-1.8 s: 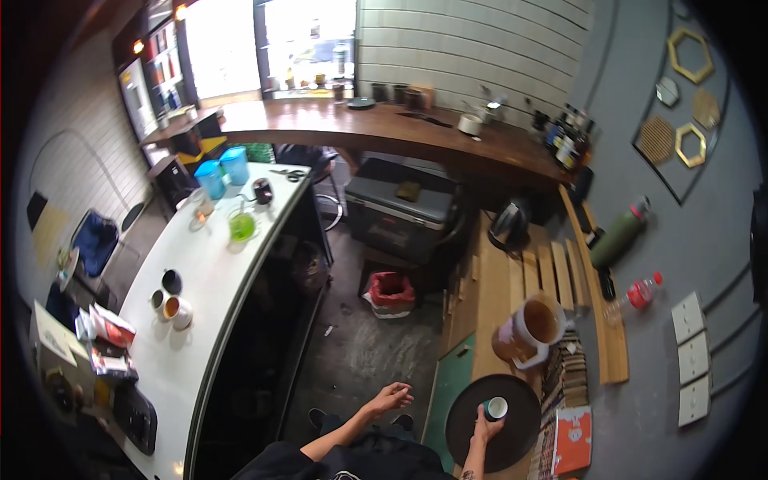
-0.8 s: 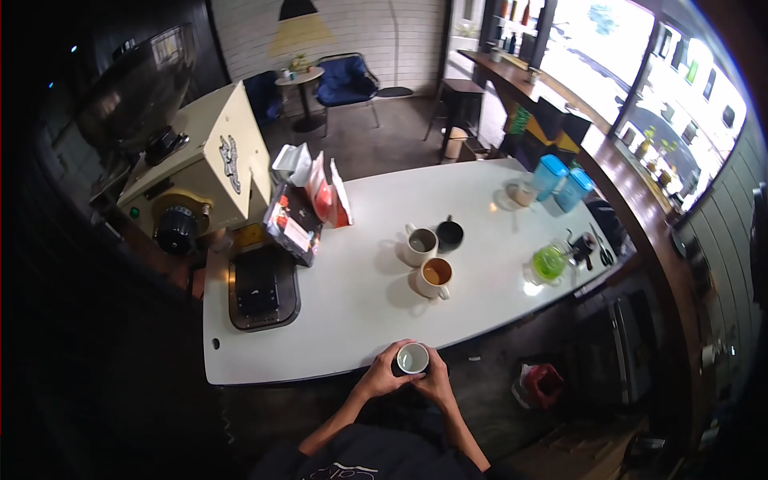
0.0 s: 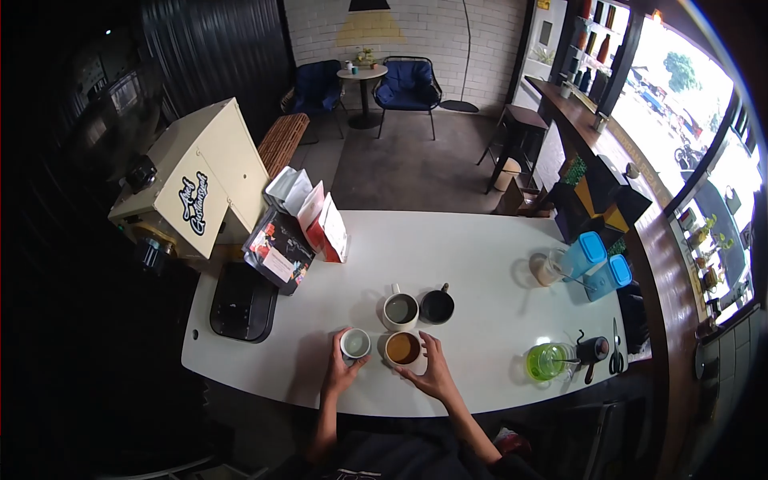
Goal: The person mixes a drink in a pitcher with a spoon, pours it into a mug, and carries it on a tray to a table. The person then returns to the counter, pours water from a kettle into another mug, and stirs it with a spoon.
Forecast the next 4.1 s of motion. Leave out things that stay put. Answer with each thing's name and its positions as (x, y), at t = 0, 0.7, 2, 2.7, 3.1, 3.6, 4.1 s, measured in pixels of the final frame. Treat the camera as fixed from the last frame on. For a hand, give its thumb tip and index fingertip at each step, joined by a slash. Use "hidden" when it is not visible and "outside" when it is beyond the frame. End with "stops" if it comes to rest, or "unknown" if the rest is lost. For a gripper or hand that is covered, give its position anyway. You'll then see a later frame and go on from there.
small teal cup with white interior: (355, 344) (329, 314) (315, 288) stops
white mug with orange-brown interior: (403, 350) (401, 351) (394, 351) (394, 351) (379, 351) (334, 349) (335, 346)
black mug with wooden handle: (437, 307) (437, 307) (437, 300) (439, 300) (429, 272) (362, 271) (345, 280)
left hand: (372, 356)/(350, 329) (343, 323)/(320, 298) (320, 307)/(294, 287) (403, 375)/(388, 326) (383, 372)/(371, 327) (344, 370)/(324, 326) (346, 366)/(326, 323)
right hand: (396, 368)/(421, 332) (388, 364)/(413, 333) (426, 317)/(448, 280) (426, 312)/(454, 286) (417, 283)/(439, 261) (357, 286)/(374, 267) (343, 294)/(361, 276)

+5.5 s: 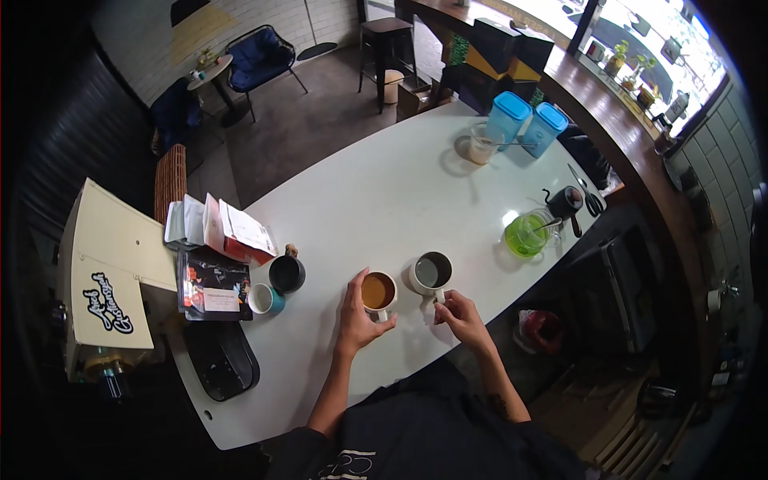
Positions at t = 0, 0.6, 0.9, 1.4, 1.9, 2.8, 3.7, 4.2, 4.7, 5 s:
white mug with orange-brown interior: (378, 293) (389, 282) stops
clear plastic cup of powder: (482, 143) (482, 143) (482, 143) (482, 143) (478, 142) (482, 159) (490, 162) (493, 160) (494, 159) (489, 153)
large metal spoon: (509, 144) (509, 144) (509, 144) (509, 144) (509, 144) (518, 150) (522, 158) (522, 154) (524, 153) (535, 147)
left hand: (395, 315)/(366, 269) (406, 303)/(380, 257) (409, 293)/(383, 253) (495, 205)/(485, 179) (503, 154)/(479, 113) (506, 167)/(485, 134) (508, 172)/(495, 137) (507, 172)/(496, 136) (510, 172)/(495, 136) (507, 166)/(485, 132)
right hand: (436, 302)/(437, 304) (446, 303)/(444, 298) (476, 290)/(474, 288) (559, 231)/(555, 230) (550, 170)/(547, 156) (532, 151)/(526, 149) (527, 161)/(529, 157) (529, 154)/(529, 152) (536, 154)/(534, 151) (551, 148)/(547, 146)

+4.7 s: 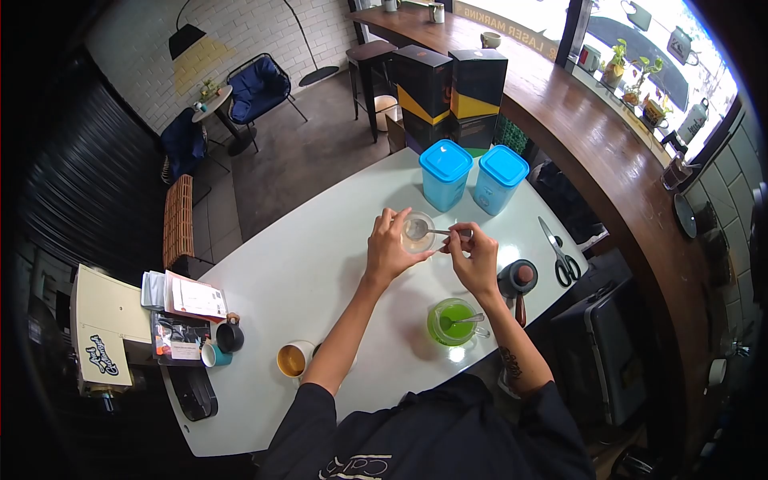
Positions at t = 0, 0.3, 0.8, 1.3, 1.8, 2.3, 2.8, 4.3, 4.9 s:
white mug with gray interior: (336, 359) (336, 359) (336, 359) (336, 359) (331, 357) (360, 337) (368, 332) (375, 321) (395, 293)
clear plastic cup of powder: (416, 233) (411, 226) stops
large metal spoon: (440, 232) (451, 226) (475, 218) (431, 277) (383, 318) (384, 326) (394, 311) (439, 222) (439, 222)
black gooseneck kettle: (517, 278) (517, 278) (517, 278) (517, 278) (517, 278) (517, 278) (517, 278) (517, 278) (504, 268)
left hand: (430, 252)/(409, 209) (427, 245)/(400, 204) (428, 236)/(397, 194) (327, 366)/(304, 340) (346, 370)/(307, 353) (374, 347)/(331, 324) (381, 342)/(342, 317) (391, 332)/(359, 304) (410, 307)/(380, 274)
right hand: (452, 235)/(452, 231) (470, 228)/(467, 225) (515, 218)/(504, 217) (476, 270)/(465, 267) (417, 304)/(408, 304) (408, 326)/(401, 324) (425, 310)/(417, 308) (512, 311)/(534, 270) (513, 295)/(521, 253)

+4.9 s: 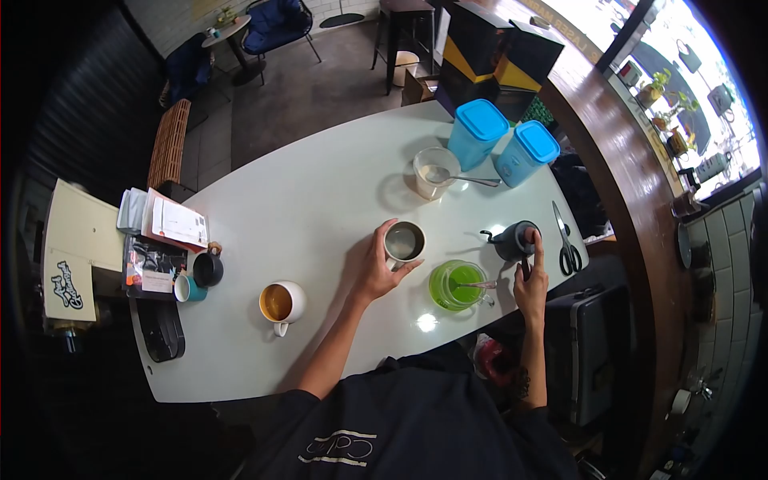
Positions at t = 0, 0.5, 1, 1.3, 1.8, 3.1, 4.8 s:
white mug with gray interior: (403, 244) (417, 237) (416, 236) (417, 239) (418, 242) (418, 242) hidden
black gooseneck kettle: (517, 241) (489, 218) (489, 213) stops
left hand: (419, 261)/(393, 219) (432, 256)/(409, 213) (432, 256)/(409, 213) (432, 261)/(410, 218) stops
right hand: (521, 270)/(540, 230) (500, 253)/(503, 207) (501, 250)/(501, 203) stops

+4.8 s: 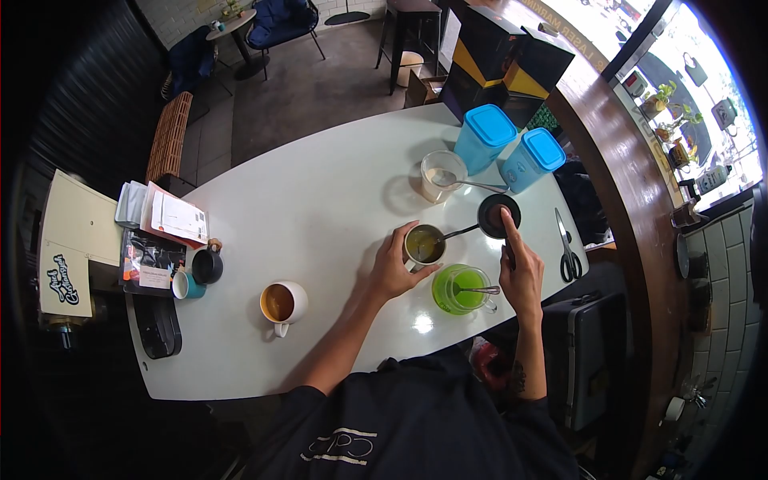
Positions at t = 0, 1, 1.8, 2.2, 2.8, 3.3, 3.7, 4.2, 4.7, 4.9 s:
black gooseneck kettle: (498, 216) (501, 215) (497, 218) (496, 219) (497, 222) (495, 224) (495, 224) (495, 225) (505, 237) (518, 243)
right hand: (506, 252)/(508, 208) (511, 248)/(502, 212) (508, 253)/(497, 216) (508, 253)/(496, 217) (509, 257)/(495, 220) (508, 256)/(495, 219) (506, 255)/(496, 217) (506, 259)/(501, 216) (512, 265)/(528, 228) (522, 264)/(544, 232)

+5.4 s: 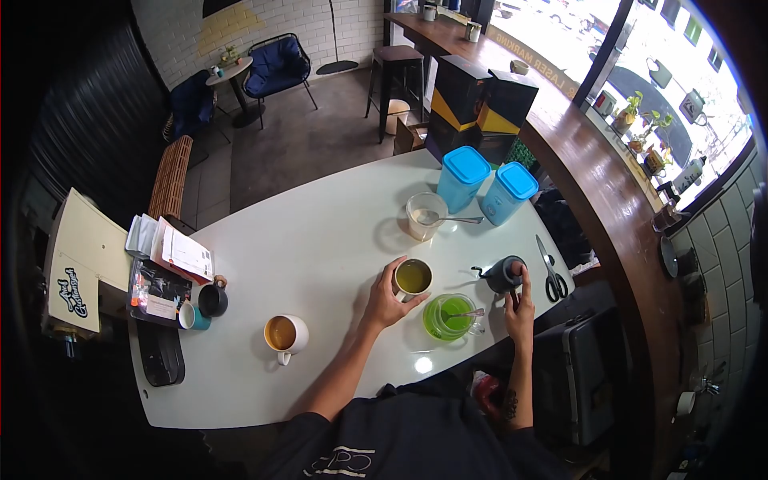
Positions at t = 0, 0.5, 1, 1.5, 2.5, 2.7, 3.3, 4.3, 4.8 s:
white mug with gray interior: (412, 278) (411, 278) (411, 280) (410, 280) (411, 280) (411, 280) (411, 280) (411, 281) (404, 299)
small metal spoon: (466, 314) (466, 314) (466, 314) (463, 317) (476, 312) (469, 316) (464, 318) (475, 292) hidden
right hand: (508, 298)/(524, 266) (493, 306)/(495, 295) (476, 317)/(480, 307) (476, 314)/(477, 311) (498, 310)/(495, 307) (493, 309)/(487, 309) (491, 307)/(482, 310) (511, 294)/(501, 290) (421, 286)/(417, 280)

